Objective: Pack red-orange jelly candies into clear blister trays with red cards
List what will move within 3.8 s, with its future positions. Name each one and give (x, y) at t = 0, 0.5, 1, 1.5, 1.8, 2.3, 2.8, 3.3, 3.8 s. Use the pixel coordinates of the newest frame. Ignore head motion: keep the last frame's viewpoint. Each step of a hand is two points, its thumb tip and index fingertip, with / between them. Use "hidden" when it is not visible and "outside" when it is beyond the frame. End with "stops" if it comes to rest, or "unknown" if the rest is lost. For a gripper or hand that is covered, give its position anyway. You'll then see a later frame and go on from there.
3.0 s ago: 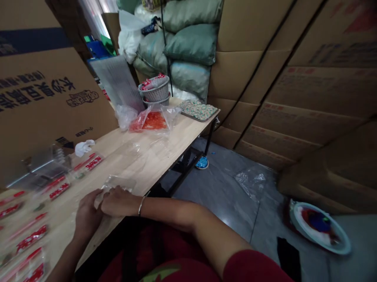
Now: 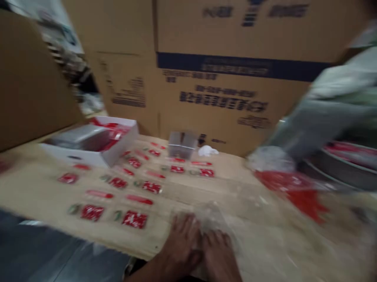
stack of clear blister trays: (206, 222) (220, 228) (217, 232) (211, 217) (206, 218) (209, 227) (207, 231) (213, 235) (216, 237)
clear blister tray: hidden (263, 240) (254, 217) (248, 202) (248, 202) hidden hidden hidden hidden
left hand: (200, 257)/(202, 226) (205, 221)/(207, 199) (231, 224)/(234, 206) (195, 207)/(198, 198) (196, 216)/(196, 200) (155, 229)/(152, 213) (176, 274)/(174, 243) outside/(205, 246) (211, 269)/(212, 242)

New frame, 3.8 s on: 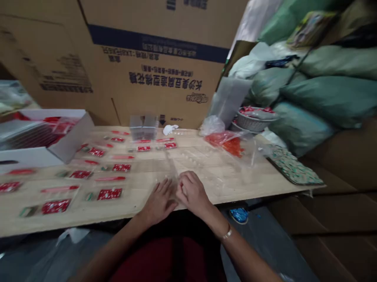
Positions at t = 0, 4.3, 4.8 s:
stack of clear blister trays: (174, 182) (197, 188) (169, 189)
left hand: (174, 203)/(174, 188) (206, 204)/(204, 186) (172, 187)/(169, 183)
right hand: (181, 188)/(177, 188) (301, 194)/(295, 190) (179, 198)/(173, 189)

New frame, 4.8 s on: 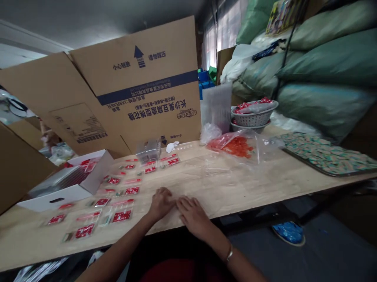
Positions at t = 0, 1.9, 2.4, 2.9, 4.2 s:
clear blister tray: (186, 205) hidden hidden (162, 187) (162, 187)
handful of red-orange jelly candies: hidden (236, 143) (221, 149) (168, 172) (166, 170)
right hand: (180, 213)/(173, 204) (227, 147)/(227, 147) (214, 146)/(216, 150) (174, 166)/(173, 166) (165, 182)/(170, 182)

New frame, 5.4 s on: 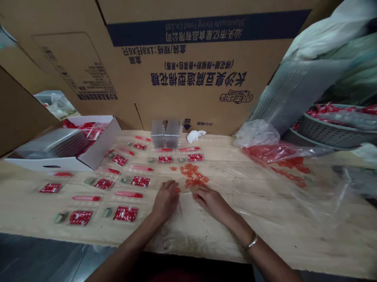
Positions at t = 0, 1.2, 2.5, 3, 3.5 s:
red-orange jelly candy: hidden (198, 229) (193, 207) (203, 253) (202, 228)
left hand: (176, 196)/(182, 192) (202, 230)/(195, 226) (195, 212)/(190, 210) (208, 265)/(201, 256) (208, 227)/(206, 232)
right hand: (198, 198)/(194, 201) (201, 229)/(197, 225) (195, 211)/(189, 209) (208, 252)/(207, 254) (206, 232)/(204, 229)

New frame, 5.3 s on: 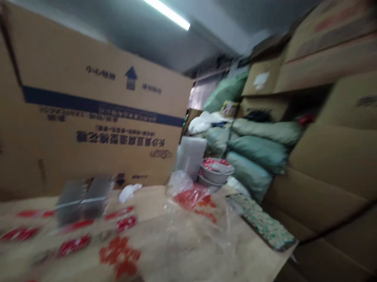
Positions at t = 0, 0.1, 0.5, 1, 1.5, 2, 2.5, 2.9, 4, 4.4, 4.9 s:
red-orange jelly candy: hidden hidden hidden hidden hidden hidden (137, 263) outside outside outside outside

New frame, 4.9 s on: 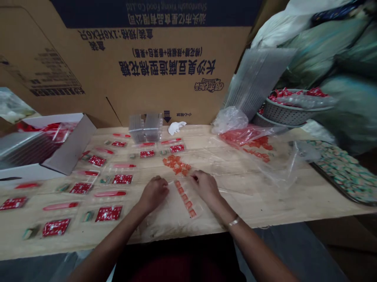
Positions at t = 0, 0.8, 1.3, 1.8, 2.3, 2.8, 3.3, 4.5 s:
red-orange jelly candy: hidden (189, 174) (190, 175) (197, 178) (195, 153) stops
left hand: (164, 191)/(168, 191) (162, 173)/(165, 176) (191, 178)/(189, 174) (198, 176)/(192, 173) (194, 178)/(194, 175) (176, 165)/(182, 164) (191, 169)/(187, 171) (191, 178)/(193, 176)
right hand: (191, 180)/(190, 182) (192, 174)/(189, 172) (192, 176)/(192, 178) (198, 180)/(199, 179) (195, 155)/(194, 155) (190, 167)/(188, 168) (190, 167)/(191, 167) (199, 157)/(195, 160)

